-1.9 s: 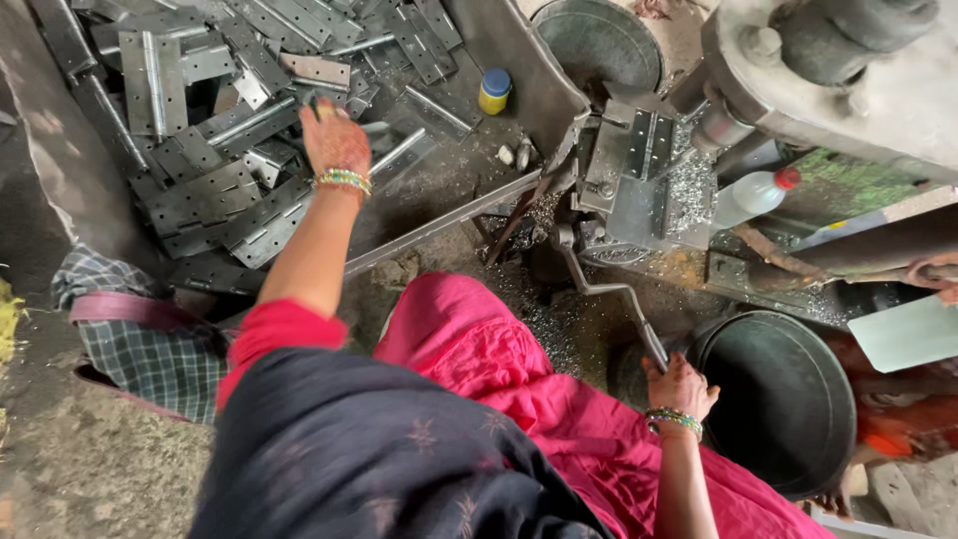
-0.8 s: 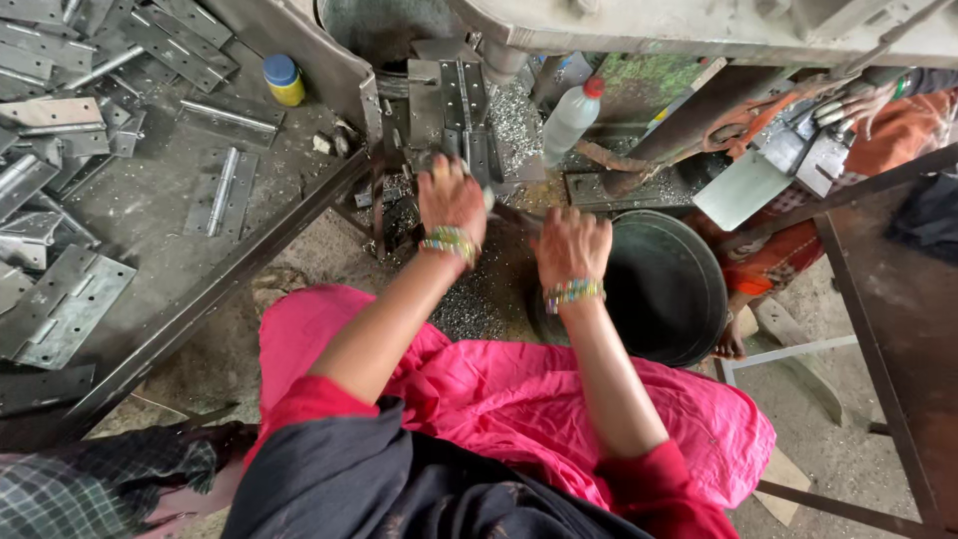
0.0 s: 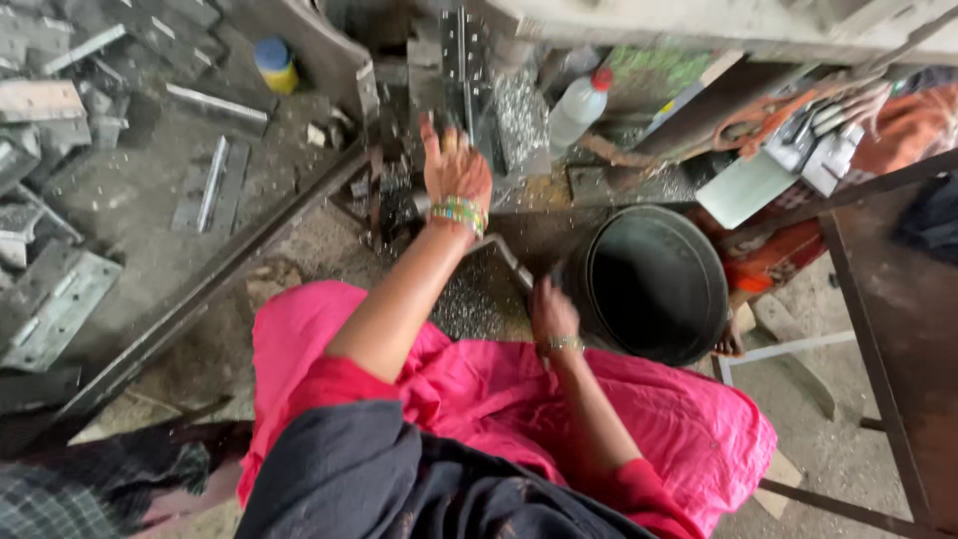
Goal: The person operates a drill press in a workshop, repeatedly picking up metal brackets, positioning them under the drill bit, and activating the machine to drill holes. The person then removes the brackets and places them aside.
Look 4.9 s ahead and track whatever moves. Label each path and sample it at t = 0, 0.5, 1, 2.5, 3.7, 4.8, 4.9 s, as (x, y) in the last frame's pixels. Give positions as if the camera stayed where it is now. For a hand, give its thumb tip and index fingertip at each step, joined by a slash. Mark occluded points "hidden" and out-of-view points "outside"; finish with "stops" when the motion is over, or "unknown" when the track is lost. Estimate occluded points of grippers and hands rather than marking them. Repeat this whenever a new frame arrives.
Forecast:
steel hinge: (464, 48) (460, 22) hidden hidden hidden hidden hidden
steel hinge: (470, 123) (472, 95) (469, 84) (479, 151) (473, 75) (464, 96) (464, 96)
steel hinge: (211, 184) (211, 184) (211, 184) (211, 184) (211, 184) (276, 170) (372, 185)
left hand: (480, 163)/(468, 169) (477, 138)/(470, 123) (467, 130)/(462, 124) (475, 191)/(469, 165) (474, 113)/(465, 102) (264, 169)/(258, 151) (338, 180)/(333, 173)
right hand: (536, 289)/(548, 276) (530, 292)/(544, 281) (530, 306)/(543, 295) (536, 302)/(542, 299) (543, 294)/(554, 283) (559, 278)/(562, 268) (549, 284)/(559, 269)

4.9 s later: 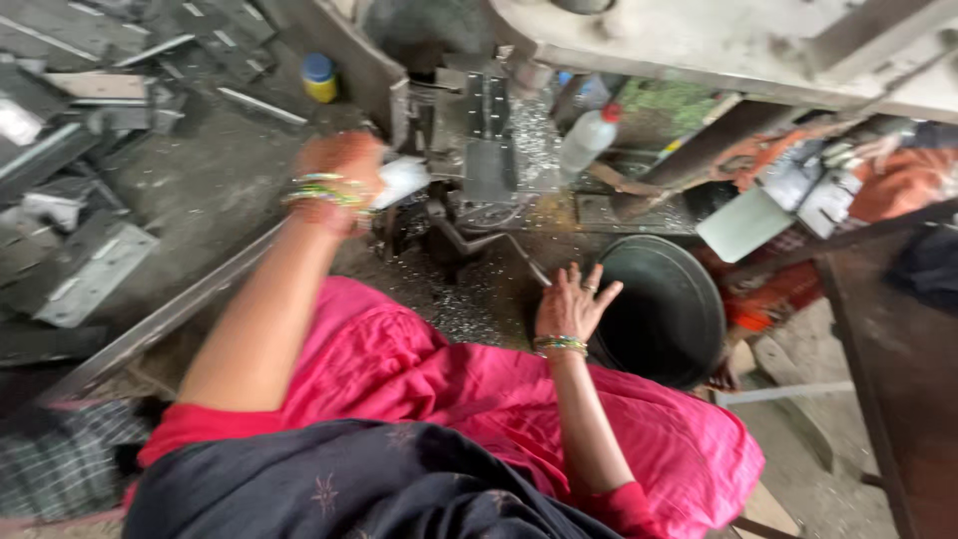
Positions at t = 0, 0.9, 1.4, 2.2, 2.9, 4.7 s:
steel hinge: (486, 106) (493, 80) hidden hidden hidden hidden
steel hinge: (398, 180) (492, 144) (493, 119) (486, 109) (492, 155) (499, 88)
left hand: (367, 173)/(363, 167) (487, 191)/(481, 177) (495, 174)/(488, 165) (484, 148)/(477, 128) (500, 180)/(484, 187) (493, 135)/(487, 116)
right hand: (556, 288)/(566, 274) (555, 295)/(572, 286) (550, 301)/(568, 284) (549, 294)/(566, 282) (548, 284)/(567, 273) (542, 308)/(559, 294)

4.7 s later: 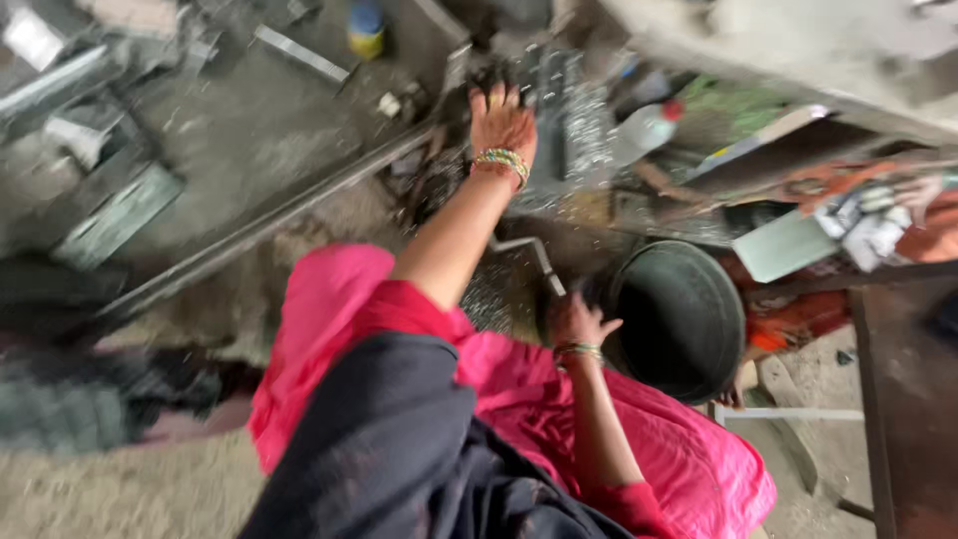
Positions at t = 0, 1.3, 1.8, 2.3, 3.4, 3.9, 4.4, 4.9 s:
bent metal lever handle: (534, 243) (536, 238) (537, 254) (530, 250) (525, 248) (546, 245) (533, 236) (528, 261)
steel hinge: (304, 57) (533, 154) (542, 153) (534, 155) (533, 79) (534, 193) (520, 158) (533, 160)
left hand: (528, 128)/(524, 108) (532, 173)/(520, 181) (543, 197)/(529, 194) (520, 202)/(512, 186) (521, 127)/(513, 122) (520, 211)/(522, 200) (512, 203)/(503, 205) (519, 205)/(512, 198)
right hand: (554, 310)/(573, 297) (567, 295)/(584, 288) (552, 312)/(572, 303) (556, 309)/(576, 302) (544, 313)/(565, 304) (562, 290)/(581, 280) (562, 293)/(582, 285) (547, 327)/(563, 321)

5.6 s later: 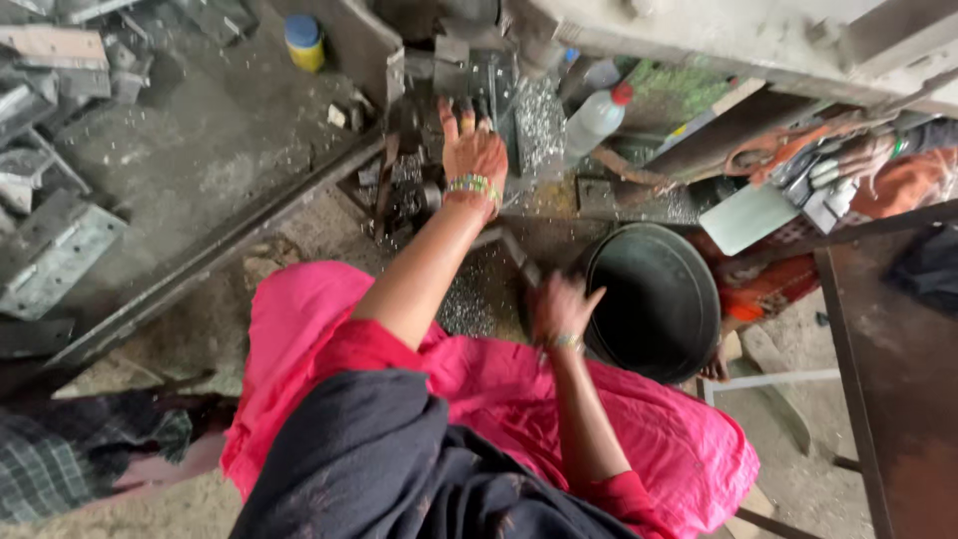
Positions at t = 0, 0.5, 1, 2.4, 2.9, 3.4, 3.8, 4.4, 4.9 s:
steel hinge: (491, 90) (490, 70) (491, 77) (491, 77) (491, 77) (491, 77) (496, 47) hidden hidden
steel hinge: hidden hidden hidden (156, 147) (486, 157) (491, 126) (495, 112) (496, 83) (497, 77)
steel hinge: (54, 255) (54, 255) outside (307, 142) stops
left hand: (490, 146)/(486, 140) (486, 105)/(477, 94) (35, 240)/(14, 254) (161, 174)/(120, 165) (488, 185)/(490, 173) (495, 172)/(483, 164) (491, 166)/(480, 166) (492, 148)/(486, 146) (502, 111)/(481, 116)
right hand: (536, 286)/(558, 271) (526, 295)/(540, 290) (548, 294)/(563, 287) (543, 291)/(559, 286) (539, 292)/(555, 285) (540, 282)/(558, 271) (550, 288)/(571, 270) (526, 296)/(545, 283) (533, 309)/(544, 303)

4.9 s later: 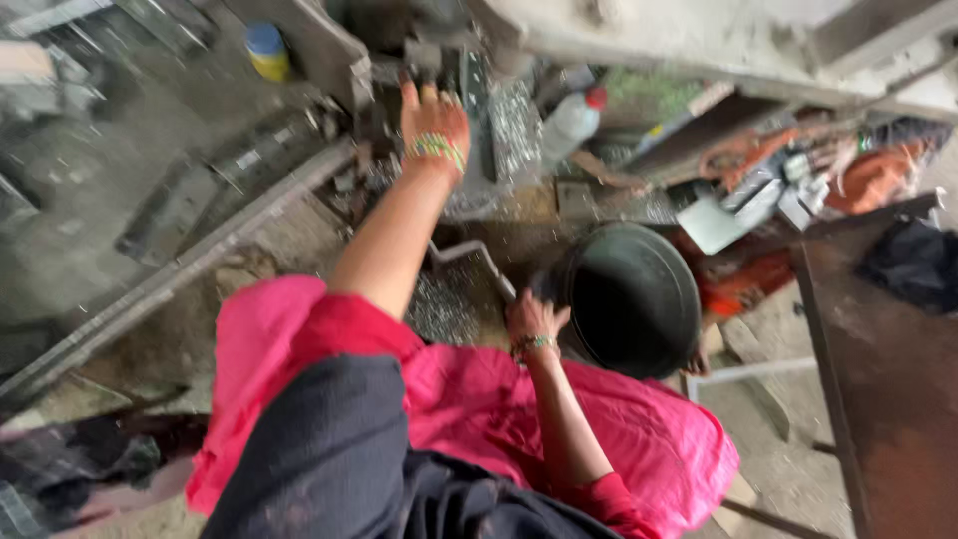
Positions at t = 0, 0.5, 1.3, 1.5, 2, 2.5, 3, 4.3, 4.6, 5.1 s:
bent metal lever handle: (479, 246) (485, 226) (502, 232) (492, 227) (488, 237) (491, 234) (486, 240) (491, 237) (495, 240) (487, 239)
steel hinge: (467, 81) (487, 161) (471, 130) (471, 117) (468, 135) (463, 102) (465, 102) (464, 90) (464, 90) (467, 64)
steel hinge: (169, 210) (169, 210) (169, 210) (169, 210) (169, 210) (169, 210) (169, 210) (236, 150) (473, 162) (470, 134)
left hand: (472, 115)/(453, 120) (493, 170)/(492, 155) (481, 178)/(470, 181) (471, 176)/(465, 165) (457, 177)/(449, 178) (453, 164)/(451, 157) (458, 153)/(456, 145) (215, 156)/(204, 138) (485, 199)/(490, 177) (468, 196)/(462, 180)
right hand: (512, 311)/(524, 306) (524, 279)/(542, 266) (532, 280)/(547, 269) (521, 284)/(538, 273) (518, 291)/(535, 281) (525, 286)/(543, 280) (510, 287)/(531, 279) (519, 298)/(535, 295) (524, 296)/(542, 289) (514, 299)/(532, 292)

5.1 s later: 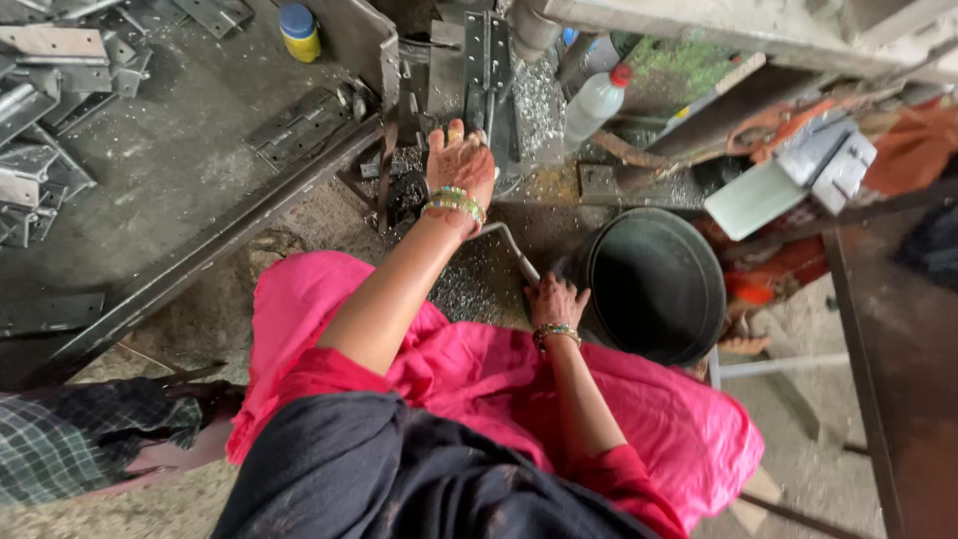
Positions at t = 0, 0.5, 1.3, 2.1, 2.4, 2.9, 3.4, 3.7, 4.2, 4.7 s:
bent metal lever handle: (501, 228) (505, 233) (501, 236) (524, 235) (515, 221) (506, 228) (514, 234) (501, 234) stops
steel hinge: (486, 51) (486, 28) hidden hidden hidden hidden hidden hidden hidden hidden
steel hinge: (488, 120) (486, 104) (487, 67) (507, 108) (491, 152) (486, 122) (493, 107) (484, 89) (490, 76) (482, 88)
steel hinge: (299, 129) (299, 129) (299, 129) (299, 129) (299, 129) (299, 129) (299, 129) (299, 129) (299, 129) (276, 149)
left hand: (485, 182)/(479, 167) (479, 171)/(474, 159) (484, 113)/(474, 99) (518, 135)/(510, 129) (484, 202)/(478, 189) (478, 182)/(472, 170) (489, 155)/(486, 145) (484, 143)/(478, 130) (483, 110)/(477, 96) (294, 161)/(250, 113)
right hand: (528, 288)/(546, 282) (530, 294)/(551, 280) (521, 291)/(543, 281) (540, 269)/(559, 260) (542, 269)/(564, 261) (539, 288)/(562, 281) (543, 282)/(567, 271) (530, 298)/(550, 289) stops

